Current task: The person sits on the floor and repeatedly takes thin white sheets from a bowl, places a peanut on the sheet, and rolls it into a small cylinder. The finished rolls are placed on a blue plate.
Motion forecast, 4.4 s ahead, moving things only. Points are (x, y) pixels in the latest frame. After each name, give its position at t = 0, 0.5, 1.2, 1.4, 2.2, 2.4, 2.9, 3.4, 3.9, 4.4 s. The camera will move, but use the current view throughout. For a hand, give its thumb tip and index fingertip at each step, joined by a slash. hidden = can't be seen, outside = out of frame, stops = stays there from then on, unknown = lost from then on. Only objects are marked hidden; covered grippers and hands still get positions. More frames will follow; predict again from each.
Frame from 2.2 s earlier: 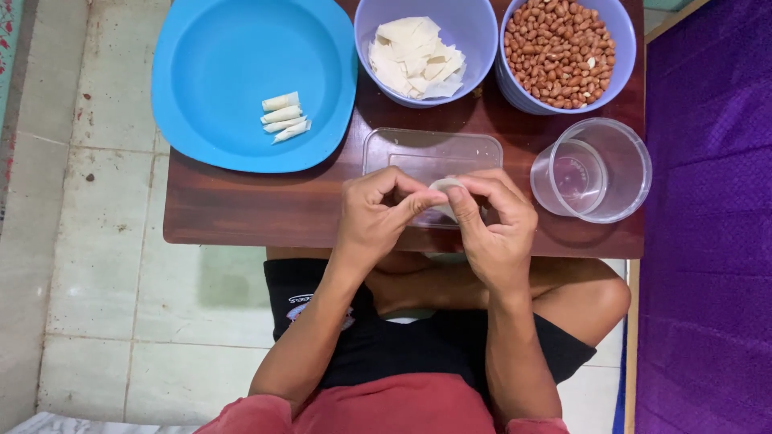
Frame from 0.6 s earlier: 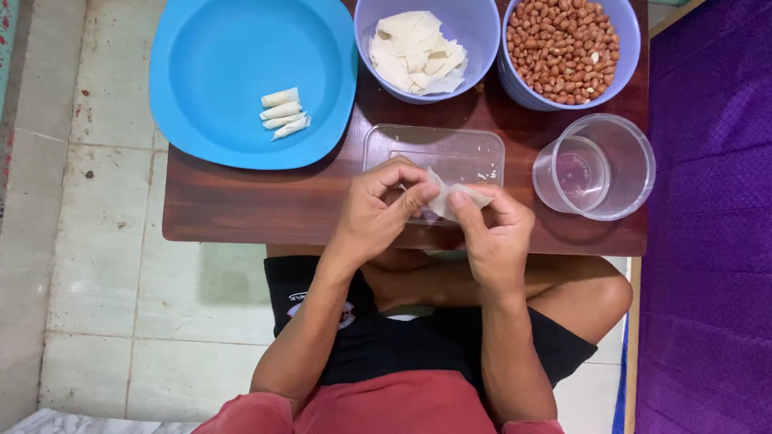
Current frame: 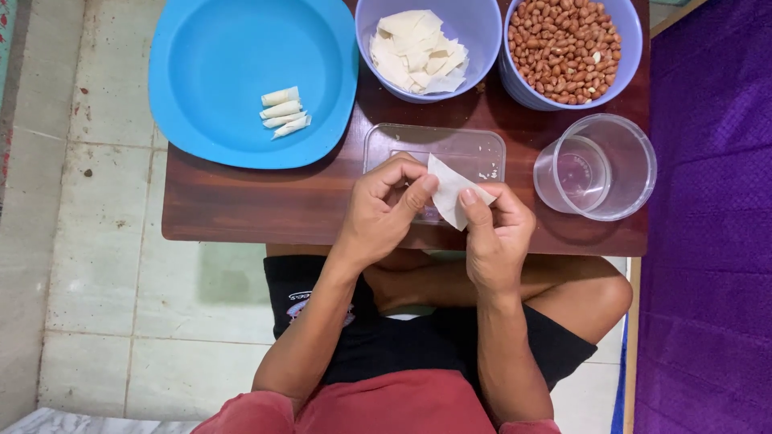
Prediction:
thin white wrapper sheet: (452, 190) (444, 193) (448, 190) (459, 172) (438, 192) stops
left hand: (436, 177)/(439, 189) (419, 161)/(434, 197) (434, 166)/(437, 164) (397, 144)/(408, 150) (455, 152)/(467, 142) (510, 75)/(528, 65) (515, 64)/(526, 32) (512, 58)/(521, 24) (516, 56)/(524, 25) (516, 60)/(522, 31)
right hand: (466, 190)/(460, 193) (474, 182)/(454, 189) (479, 180)/(469, 173) (496, 179)/(474, 169) (517, 168)/(506, 152) (549, 88)/(554, 56) (520, 67)/(538, 11) (588, 58)/(589, 11) (572, 65)/(565, 55) (539, 77)/(544, 54)

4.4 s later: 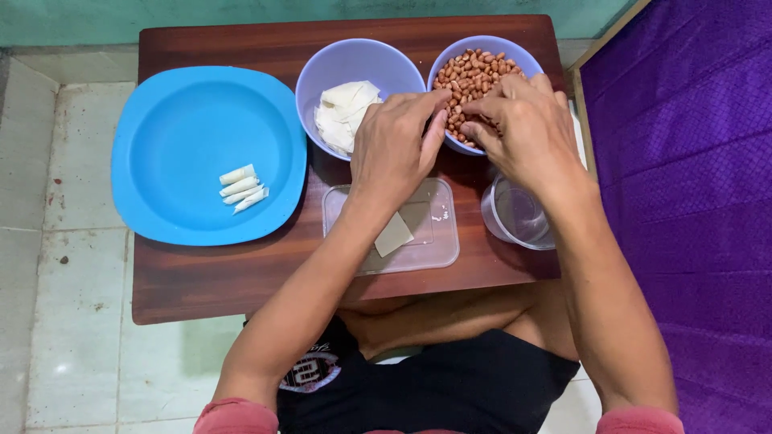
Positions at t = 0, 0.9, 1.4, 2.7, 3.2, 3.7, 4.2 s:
thin white wrapper sheet: (393, 234) (393, 234) (382, 224) (392, 242) (392, 242) (382, 220) (379, 218)
left hand: (441, 116)/(442, 94) (431, 128)/(445, 108) (393, 262)/(390, 246) (444, 136)/(454, 119) (425, 189)/(432, 177) (387, 251)/(386, 247) (385, 247)/(383, 244)
right hand: (469, 127)/(469, 108) (482, 142)/(480, 147) (397, 226)/(391, 226) (468, 132)/(466, 126) (434, 194)/(437, 186) (392, 239)/(390, 237) (395, 246)/(386, 239)

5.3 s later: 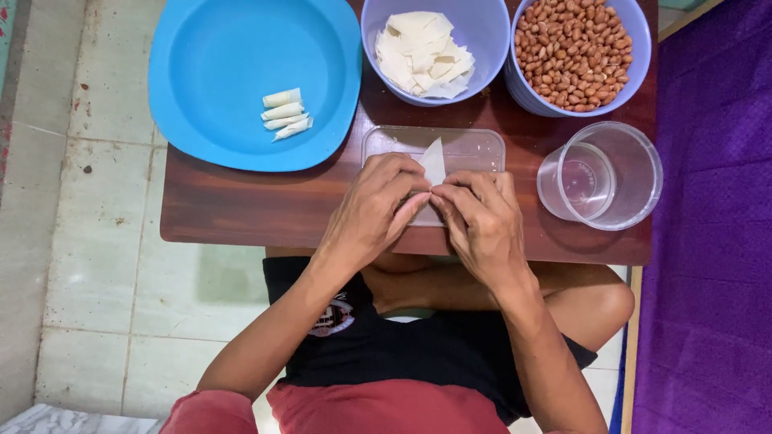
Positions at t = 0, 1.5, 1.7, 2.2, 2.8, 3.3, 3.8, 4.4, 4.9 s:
thin white wrapper sheet: (433, 166) (439, 168) (442, 168) (439, 168) (436, 165) (447, 181) (451, 197) (455, 224) (453, 220)
left hand: (429, 195)/(427, 189) (431, 189)/(426, 194) (433, 185)/(430, 184) (434, 194)/(432, 182) (431, 183)/(432, 181) (446, 197)/(445, 185) (446, 198)/(450, 190) (437, 206)/(448, 206) (439, 202)/(445, 194)
right hand: (434, 191)/(432, 189) (437, 190)/(441, 190) (439, 186)/(445, 191) (438, 183)/(438, 184) (433, 187)/(434, 184) (456, 190)/(454, 186) (446, 206)/(456, 194) (440, 225)/(447, 219) (439, 221)/(451, 213)

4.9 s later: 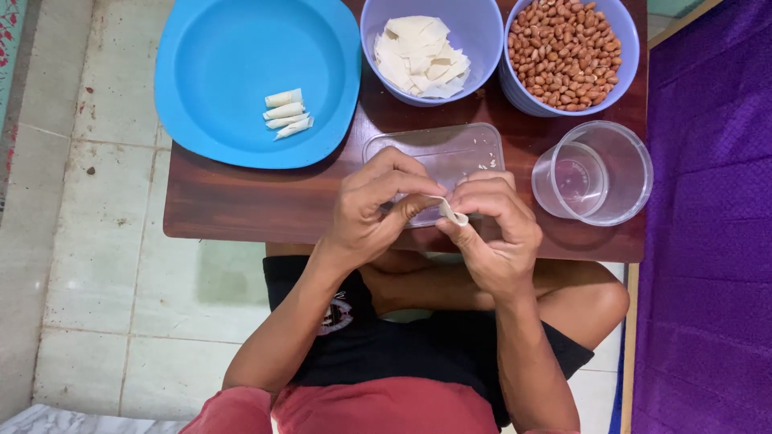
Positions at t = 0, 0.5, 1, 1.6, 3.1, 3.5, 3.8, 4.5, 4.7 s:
thin white wrapper sheet: (451, 213) (432, 173) (428, 169) (436, 167) (435, 168) (431, 165) stops
left hand: (438, 197)/(444, 190) (428, 191)/(428, 180) (427, 188)/(417, 184) (428, 181)/(419, 183) (432, 185)/(430, 176) (433, 186)/(427, 178) stops
right hand: (438, 217)/(450, 209) (441, 174)/(442, 182) (436, 189)/(433, 187) (448, 193)/(438, 188) (440, 180)/(436, 184) (440, 177)/(436, 181) (433, 181)/(435, 185) stops

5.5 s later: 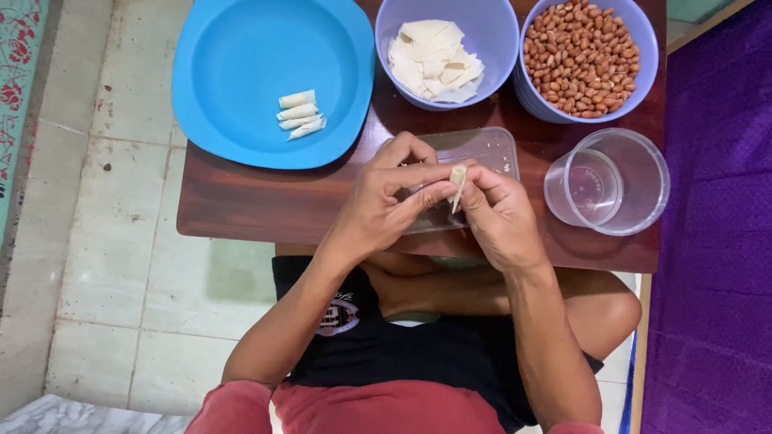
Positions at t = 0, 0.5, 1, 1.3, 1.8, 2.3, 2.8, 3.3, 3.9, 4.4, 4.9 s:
thin white wrapper sheet: (457, 184) (446, 167) (448, 171) (439, 178) (431, 189) (437, 190) (426, 181) (411, 190) (306, 129) (273, 78) (274, 87)
left hand: (455, 190)/(466, 171) (459, 182)/(445, 171) (464, 190)/(441, 168) (461, 200)/(441, 151) (457, 224)/(446, 135) (458, 230)/(455, 159) (437, 191)/(437, 175) (416, 198)/(418, 185) (293, 134)/(297, 125) (258, 81)/(261, 80) (258, 79)/(266, 83)
right hand: (462, 181)/(445, 199) (458, 179)/(451, 169) (464, 181)/(452, 175) (456, 186)/(439, 176) (451, 196)/(417, 181) (449, 190)/(427, 202) (440, 192)/(434, 186) (428, 194)/(420, 190) (320, 133)/(314, 129) (287, 71)/(284, 73) (291, 70)/(285, 77)

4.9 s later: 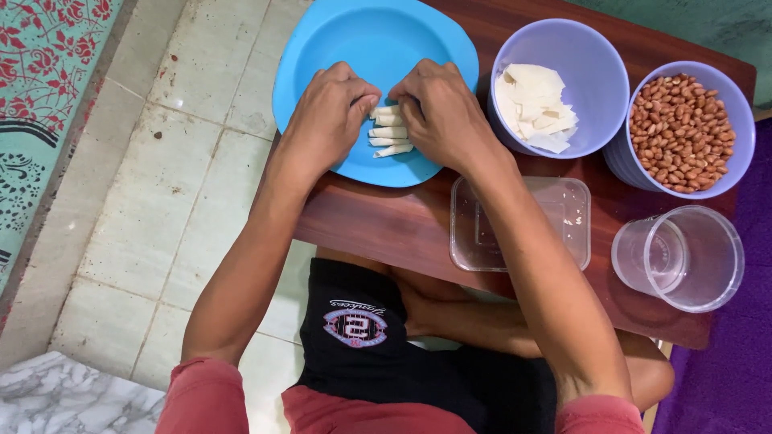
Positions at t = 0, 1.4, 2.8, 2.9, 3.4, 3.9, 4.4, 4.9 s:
thin white wrapper sheet: hidden hidden (542, 132) (551, 139) (575, 217) (546, 232) (542, 232) (539, 243)
purple bowl of white sheets: (560, 88) (553, 131) (561, 116) stops
left hand: (371, 100)/(376, 104) (529, 132)/(542, 132) (539, 152)/(554, 102) (540, 154)/(567, 101) (570, 230)/(590, 221) (548, 235)/(557, 192) (535, 212)/(542, 182) (549, 233)/(569, 206)
right hand: (408, 98)/(397, 103) (532, 219)/(527, 198) (544, 198)/(541, 177) (547, 205)/(552, 175) (577, 225)/(580, 214) (553, 237)/(573, 222) (554, 243)/(584, 229) (573, 238)/(589, 217)

